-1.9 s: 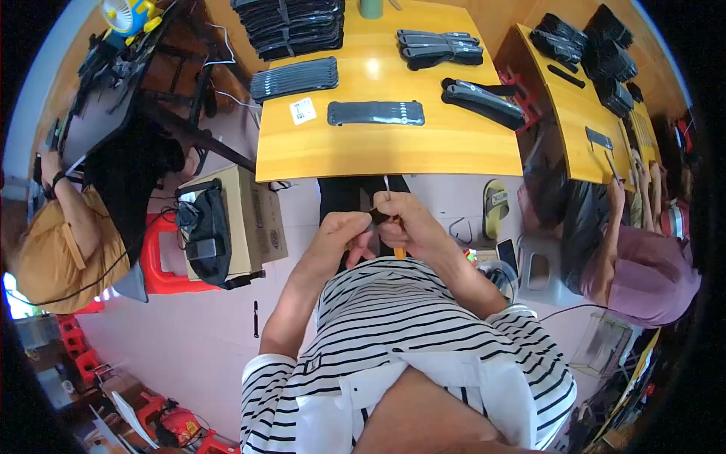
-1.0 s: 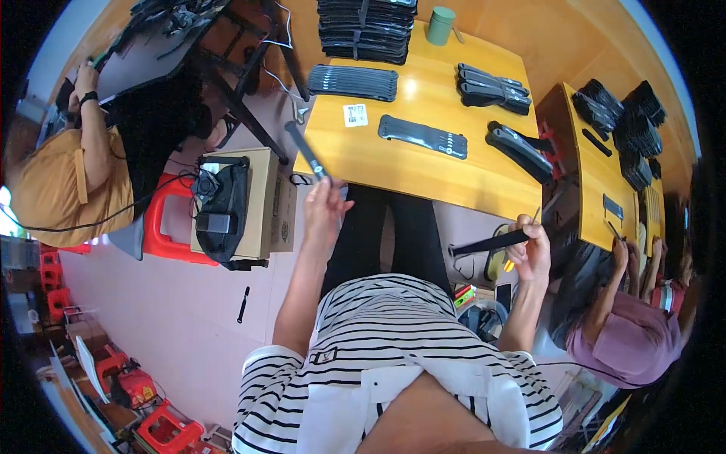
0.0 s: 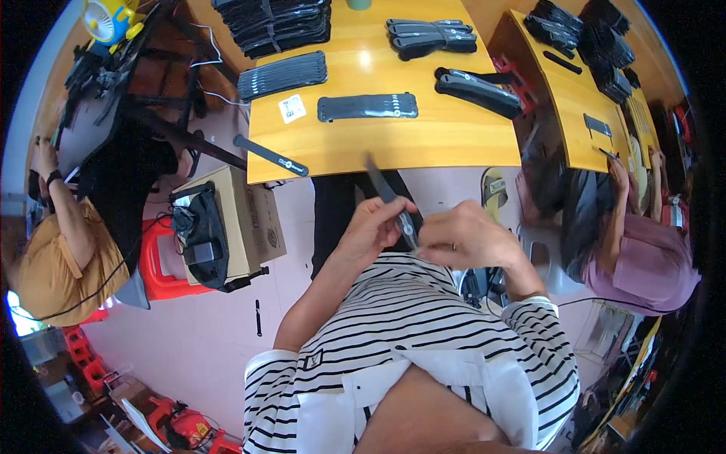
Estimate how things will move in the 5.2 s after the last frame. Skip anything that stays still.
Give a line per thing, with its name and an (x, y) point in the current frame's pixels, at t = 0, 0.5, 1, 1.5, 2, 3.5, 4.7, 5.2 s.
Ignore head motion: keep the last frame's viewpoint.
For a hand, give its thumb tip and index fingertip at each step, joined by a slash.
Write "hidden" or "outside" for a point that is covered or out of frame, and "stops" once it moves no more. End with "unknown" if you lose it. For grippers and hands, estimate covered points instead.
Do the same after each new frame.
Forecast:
black strap with white logo: (392, 203) (366, 180) (365, 130) (367, 115) stops
awl with yellow-orange handle: (442, 247) (447, 194) (437, 135) (432, 119) (434, 121) (430, 121) (427, 117) (432, 112)
left hand: (405, 204)/(416, 215) (355, 173)/(362, 167) (317, 131)/(321, 127) (321, 119)/(320, 121) (324, 118)/(321, 120) (322, 120)/(319, 122) (320, 118)/(315, 123) (303, 110)/(303, 113)
right hand: (431, 258)/(426, 250) (427, 185)/(425, 192) (419, 134)/(421, 139) (417, 119)/(421, 127) (418, 121)/(424, 128) (417, 121)/(425, 128) (416, 117)/(425, 126) (420, 112)/(422, 116)

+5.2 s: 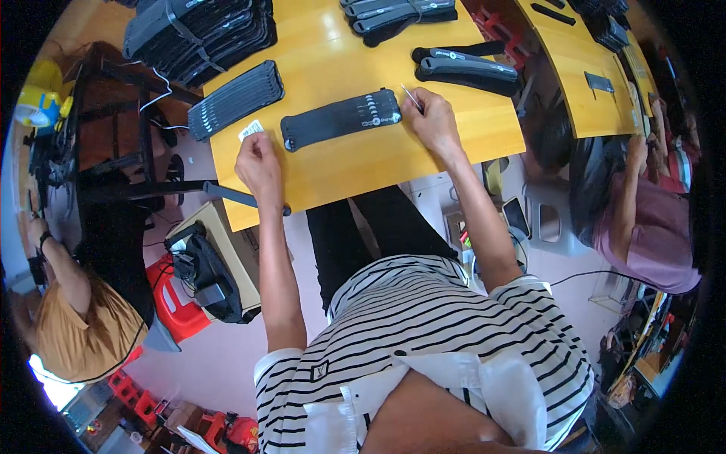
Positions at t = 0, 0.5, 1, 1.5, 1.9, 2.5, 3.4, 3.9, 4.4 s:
thin stack of black straps: (243, 199) (243, 199) (243, 199) (243, 199) (243, 199) (245, 195) (219, 248) (218, 257) (222, 275)
awl with yellow-orange handle: (417, 104) (386, 85) (354, 89) (384, 81) (392, 79) (317, 206) (319, 237) (321, 262) hidden
left hand: (269, 135)/(269, 138) (346, 135)/(315, 99) (359, 147)/(312, 101) (362, 149)/(311, 101) (332, 138)/(282, 120) (266, 234)/(272, 228) (239, 244)/(254, 231) (247, 253)/(257, 239) (262, 253)/(258, 242)
right hand: (403, 107)/(406, 111) (361, 83)/(370, 76) (328, 89)/(333, 79) (366, 77)/(368, 73) (375, 79)/(376, 73) (288, 209)/(286, 190) (305, 253)/(287, 243) (317, 262)/(286, 247) (321, 260)/(287, 249)

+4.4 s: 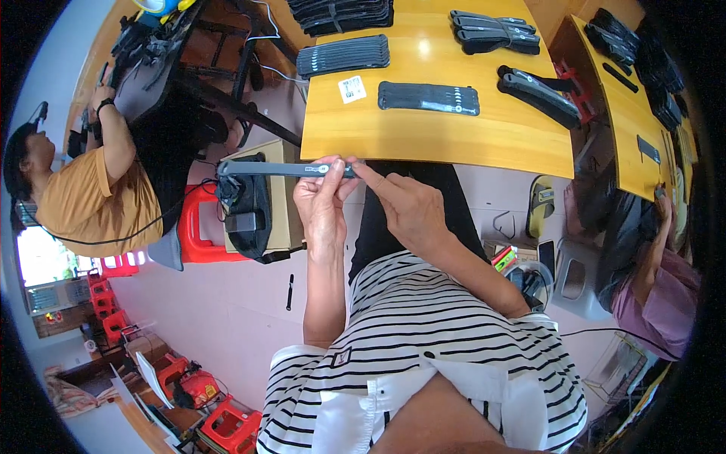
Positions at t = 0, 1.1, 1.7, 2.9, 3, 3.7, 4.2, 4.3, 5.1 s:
thin stack of black straps: (288, 169) (306, 161) (328, 163) (384, 188) (389, 188) (420, 199) (406, 217) (370, 205) (310, 130)
black strap with white logo: hidden hidden hidden hidden hidden hidden (437, 202) (472, 178) (468, 198)
awl with yellow-orange handle: hidden (430, 175) hidden (418, 232) (419, 232) (443, 229) (458, 227) (510, 204) (526, 210)
left hand: (335, 164)/(333, 155) (367, 166)/(362, 158) (371, 180)/(374, 188) (383, 228)/(375, 246) (384, 231)/(374, 248) (407, 226)/(399, 244) (376, 214)/(364, 242) (313, 211)/(305, 236) (325, 157)/(334, 153)
right hand: (383, 192)/(361, 164) (401, 172)/(377, 152) (400, 196)/(379, 175) (394, 236)/(401, 228) (394, 240)/(403, 232) (419, 229)/(429, 241) (468, 189)/(466, 200) (521, 169)/(521, 186) (530, 187)/(529, 200)

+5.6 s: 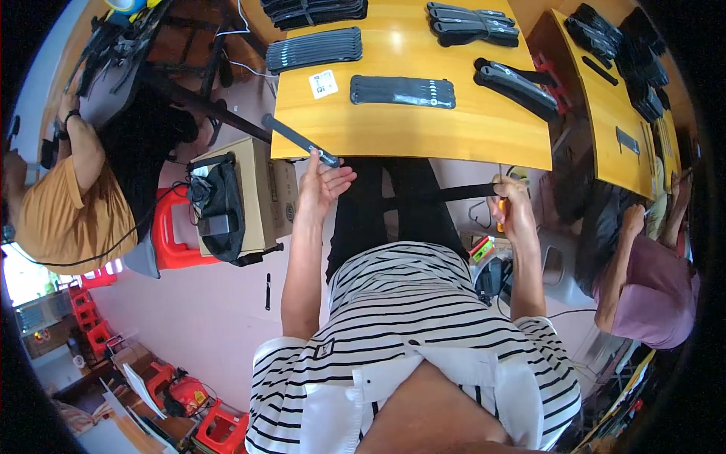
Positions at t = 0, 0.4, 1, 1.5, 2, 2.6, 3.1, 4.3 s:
black strap with white logo: (440, 195) (416, 199) (392, 185) (406, 152) (403, 109) stops
awl with yellow-orange handle: (501, 202) (498, 218) (472, 204) (484, 168) (470, 116) (469, 115) (467, 114) (462, 114)
left hand: (311, 148)/(342, 163) (352, 196)/(385, 226) (378, 177)/(387, 170) (352, 144)/(355, 137) (353, 104)/(351, 103) stops
right hand: (500, 184)/(499, 198) (494, 207)/(494, 211) (459, 206)/(453, 188) (467, 156)/(466, 158) (455, 111)/(456, 117) stops

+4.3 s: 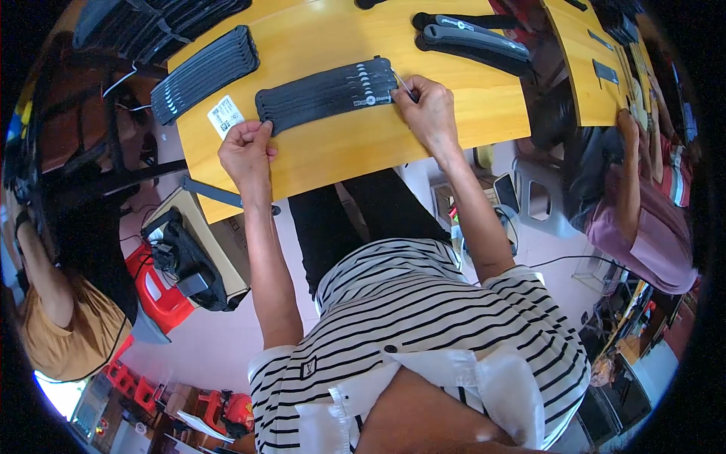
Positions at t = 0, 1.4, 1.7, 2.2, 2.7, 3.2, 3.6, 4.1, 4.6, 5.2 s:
thin stack of black straps: (227, 197) (227, 197) (227, 197) (227, 197) (227, 197) (215, 195) (233, 235) (234, 255) (227, 265) (248, 254)
awl with yellow-orange handle: (408, 92) (389, 124) (392, 123) (368, 58) (329, 125) (295, 192) (310, 214) (337, 251) (338, 251) (372, 241)
left hand: (267, 122)/(263, 125) (321, 131)/(294, 100) (353, 142)/(322, 98) (334, 124)/(291, 83) (263, 135)/(236, 117) (246, 215)/(255, 206) (263, 221)/(274, 210) (260, 239)/(272, 227) (265, 241)/(270, 229) (282, 226)/(285, 218)
right hand: (397, 90)/(405, 98) (382, 118)/(377, 93) (367, 128)/(365, 98) (360, 57)/(361, 52) (352, 73)/(353, 58) (283, 199)/(268, 193) (312, 231)/(298, 222) (324, 248)/(293, 235) (324, 249)/(294, 239) (337, 239)/(304, 226)

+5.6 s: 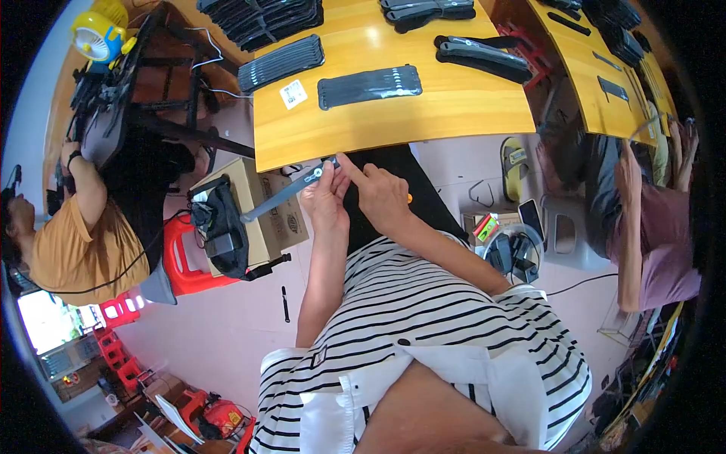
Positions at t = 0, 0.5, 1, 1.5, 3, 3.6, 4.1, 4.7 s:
thin stack of black straps: (292, 190) (288, 186) (293, 179) (295, 184) (298, 154) (311, 160) (303, 166) (324, 150)
awl with yellow-orange handle: (383, 193) (392, 181) (396, 183) hidden (371, 175) (370, 184) (376, 184) (366, 186)
left hand: (327, 163)/(329, 162) (334, 161)/(335, 161) (341, 160)/(348, 163) (343, 150)/(352, 150) (341, 162)/(339, 179) (343, 181)/(336, 192) (344, 180)/(336, 185) (338, 182)/(332, 185)
right hand: (362, 182)/(344, 154) (370, 174)/(352, 149) (373, 181)/(352, 159) (369, 170)/(356, 146) (365, 171)/(347, 158) (361, 181)/(344, 176) (364, 178)/(347, 171) (358, 185)/(344, 179)

